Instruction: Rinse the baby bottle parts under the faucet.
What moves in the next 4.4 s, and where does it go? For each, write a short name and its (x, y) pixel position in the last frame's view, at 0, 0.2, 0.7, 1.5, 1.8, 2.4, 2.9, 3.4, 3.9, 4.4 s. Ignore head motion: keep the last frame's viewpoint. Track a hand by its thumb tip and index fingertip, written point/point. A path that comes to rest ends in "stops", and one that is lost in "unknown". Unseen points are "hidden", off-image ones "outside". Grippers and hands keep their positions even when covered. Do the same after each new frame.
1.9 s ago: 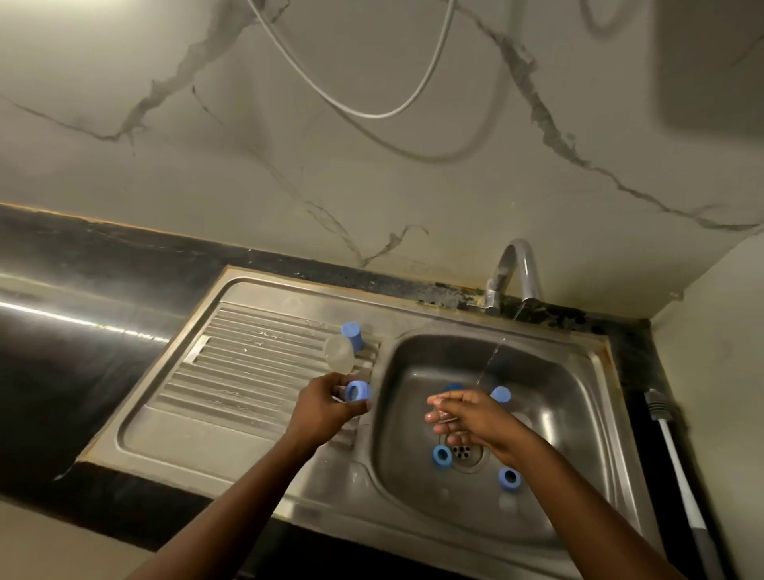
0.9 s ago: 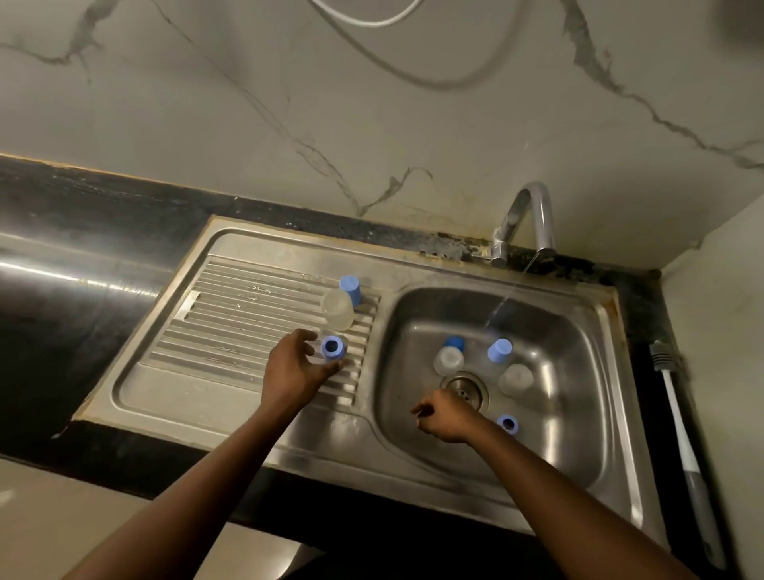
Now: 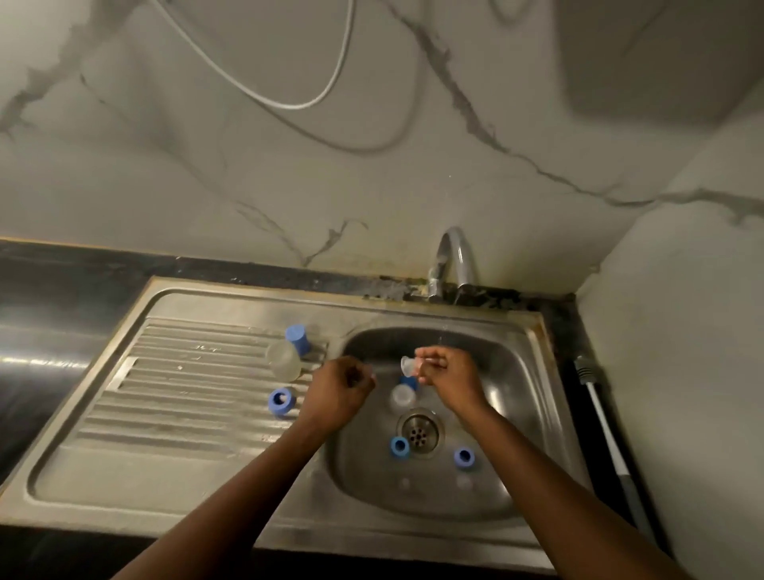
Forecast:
clear silicone bottle nipple: (411, 366) (444, 324) (451, 306) (460, 308) (468, 302) (465, 302) (455, 298) (467, 301) (451, 297) (461, 299)
left hand: (373, 376)/(370, 378) (423, 334)/(427, 340) (439, 300)/(451, 309) (447, 292)/(460, 310) (463, 298)/(472, 308) (457, 295)/(465, 310) (445, 280)/(444, 309) (460, 311)/(462, 297) (457, 301)/(455, 306) (463, 299)/(452, 299)
right hand: (418, 366)/(414, 357) (453, 329)/(451, 319) (455, 290)/(459, 307) (466, 294)/(461, 305) (477, 288)/(468, 302) (472, 291)/(464, 301) (463, 290)/(455, 307) (471, 300)/(460, 311) (458, 297)/(444, 298) (455, 302)/(449, 306)

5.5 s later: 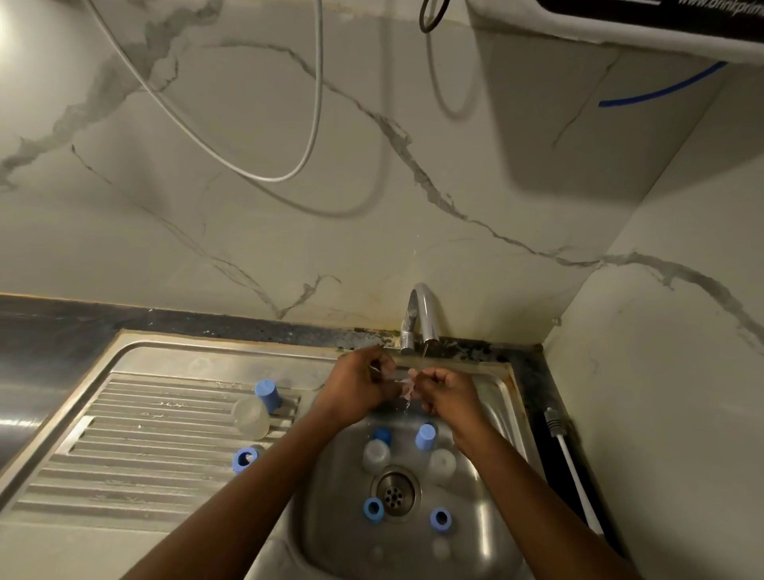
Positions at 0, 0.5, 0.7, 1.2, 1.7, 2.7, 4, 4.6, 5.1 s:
clear silicone bottle nipple: (405, 385) (358, 411) (312, 439) (229, 502) (230, 500) (239, 491) hidden hidden hidden
bright blue domed bottle cap: (382, 435) (382, 435) (382, 435) (382, 435) (382, 435) hidden (417, 367) (413, 358) (418, 359)
left hand: (402, 386)/(393, 374) (363, 413)/(360, 405) (320, 442)/(314, 433) (242, 508)/(231, 503) (242, 506)/(233, 487) (342, 445)/(339, 437) (418, 381)/(420, 344) (425, 359)/(416, 337) (430, 364)/(419, 335)
right hand: (413, 371)/(411, 378) (355, 395)/(362, 401) (347, 406)/(351, 423) (328, 461)/(332, 475) (332, 467)/(334, 480) (362, 422)/(368, 430) (415, 359)/(419, 350) (430, 348)/(421, 349) (435, 341)/(425, 355)

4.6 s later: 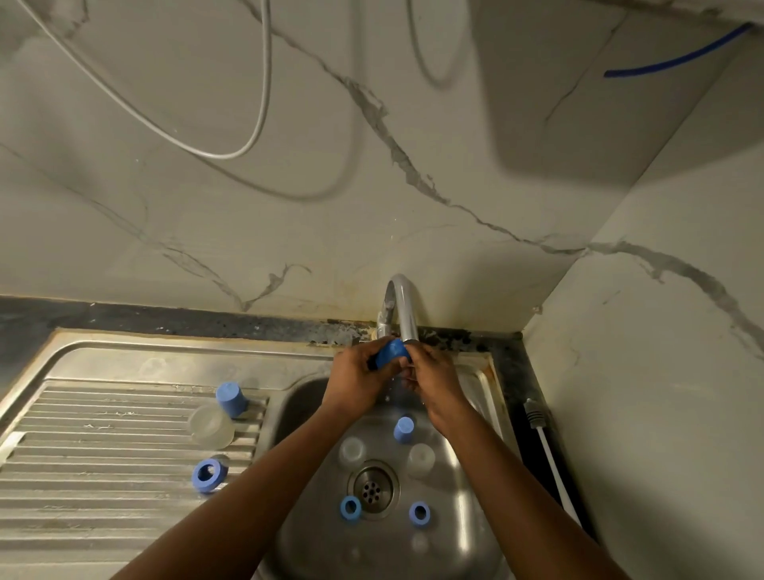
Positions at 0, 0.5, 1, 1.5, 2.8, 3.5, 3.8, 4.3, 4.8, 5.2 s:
bright blue domed bottle cap: (390, 353) (396, 353) (401, 359) (406, 353) (409, 355) (403, 358) (399, 352) (398, 360) (399, 369) (403, 363)
left hand: (404, 360)/(394, 335) (409, 364)/(396, 332) (409, 374)/(410, 346) (411, 360)/(407, 334) (381, 383)/(398, 335) (383, 401)/(401, 358) (404, 406)/(409, 357) (398, 408)/(402, 368) (365, 392)/(396, 351) (377, 413)/(394, 370)
right hand: (409, 346)/(399, 347) (415, 338)/(404, 354) (403, 340)/(401, 349) (417, 337)/(407, 334) (397, 372)/(409, 339) (397, 376)/(400, 340) (400, 369)/(406, 344) (394, 374)/(397, 348) (394, 391)/(396, 353) (406, 375)/(408, 350)

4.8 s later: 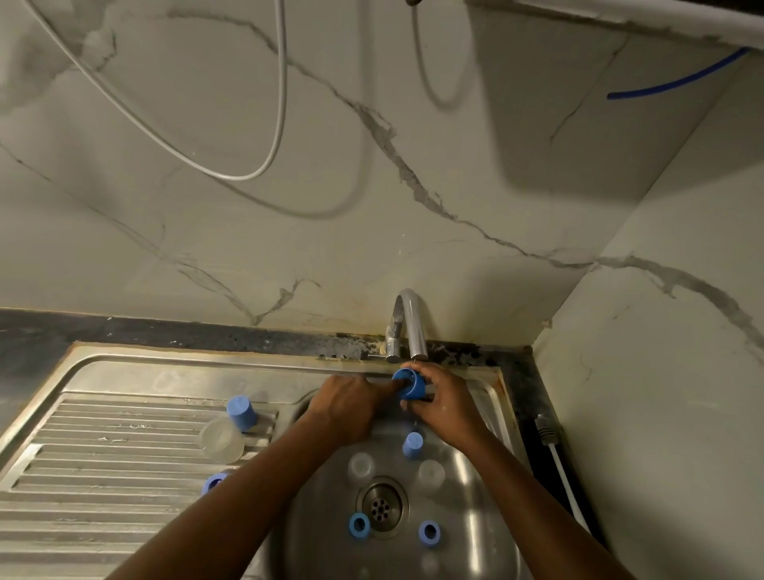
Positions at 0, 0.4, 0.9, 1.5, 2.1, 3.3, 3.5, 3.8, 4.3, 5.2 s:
bright blue domed bottle cap: (408, 384) (412, 378) (424, 370) (413, 367) (421, 372) (410, 367) (412, 371) (405, 372) (413, 368) (341, 410)
left hand: (374, 407)/(404, 365) (386, 429)/(403, 384) (382, 383)/(414, 346) (423, 425)/(428, 374) (392, 400)/(418, 361) (415, 424)/(415, 368) (375, 408)/(404, 360) (414, 417)/(417, 383) (382, 384)/(392, 388) (341, 435)/(335, 394)
right hand: (403, 406)/(405, 367) (415, 390)/(417, 364) (433, 354)/(413, 364) (429, 355)/(413, 352) (430, 349)/(412, 366) (418, 361)/(409, 360) (423, 362)/(408, 365) (415, 369)/(407, 359) (409, 365)/(423, 351) (332, 408)/(348, 400)

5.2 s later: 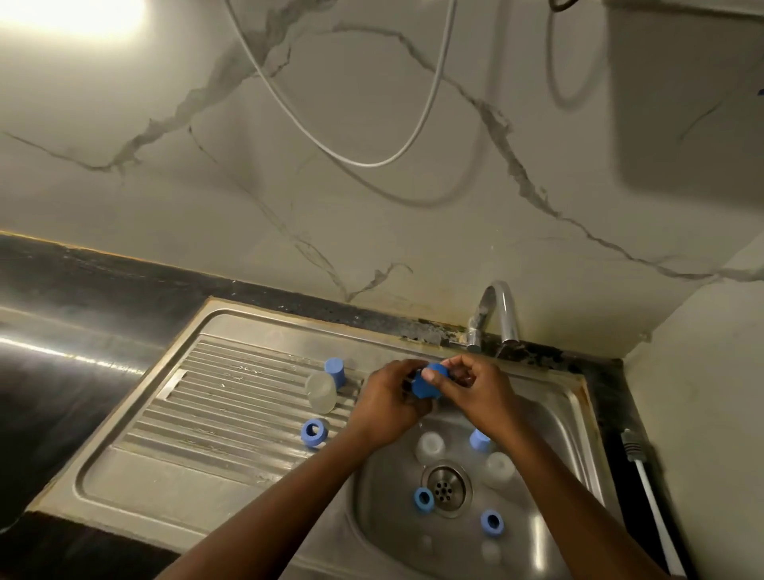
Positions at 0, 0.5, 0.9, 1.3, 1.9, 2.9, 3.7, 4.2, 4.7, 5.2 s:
bright blue domed bottle cap: (430, 380) (293, 341) (288, 366) stops
clear baby bottle with printed design: (430, 447) (430, 447) (430, 447) (430, 447) (430, 447) (472, 387) (477, 354) (484, 362) (496, 361) (495, 363)
left hand: (430, 401)/(426, 364) (299, 358)/(289, 331) (292, 380)/(282, 357) (295, 382)/(287, 356) (334, 375)/(331, 349) (441, 406)/(446, 381) (493, 362)/(480, 338) (490, 354)/(488, 333) (493, 340)/(503, 347) (506, 354)/(502, 345)
right hand: (426, 374)/(439, 371) (398, 366)/(395, 380) (381, 388)/(380, 406) (386, 410)/(384, 420) (429, 433)/(432, 424) (471, 390)/(483, 361) (484, 345)/(482, 330) (495, 340)/(484, 341) (496, 350)/(499, 334) (519, 343)/(500, 348)

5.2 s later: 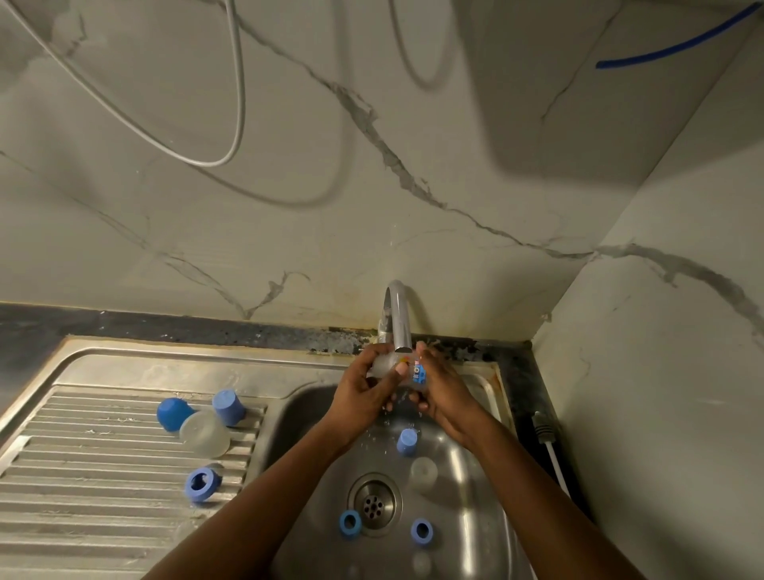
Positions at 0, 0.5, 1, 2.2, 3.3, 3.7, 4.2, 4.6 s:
clear baby bottle with printed design: (400, 370) (385, 359) (385, 366) (422, 370) (400, 367) (368, 364) (367, 364) (388, 377)
left hand: (401, 363)/(398, 353) (374, 340)/(380, 346) (363, 359)/(369, 356) (396, 350)/(402, 363) (375, 345)/(383, 361) (360, 355)/(356, 346) (358, 368)/(352, 355) (390, 372)/(376, 353)
right hand: (418, 346)/(402, 353) (394, 353)/(399, 333) (389, 360)/(401, 348) (426, 363)/(427, 347) (398, 371)/(412, 340) (383, 354)/(380, 352) (388, 360)/(389, 353) (405, 382)/(400, 362)

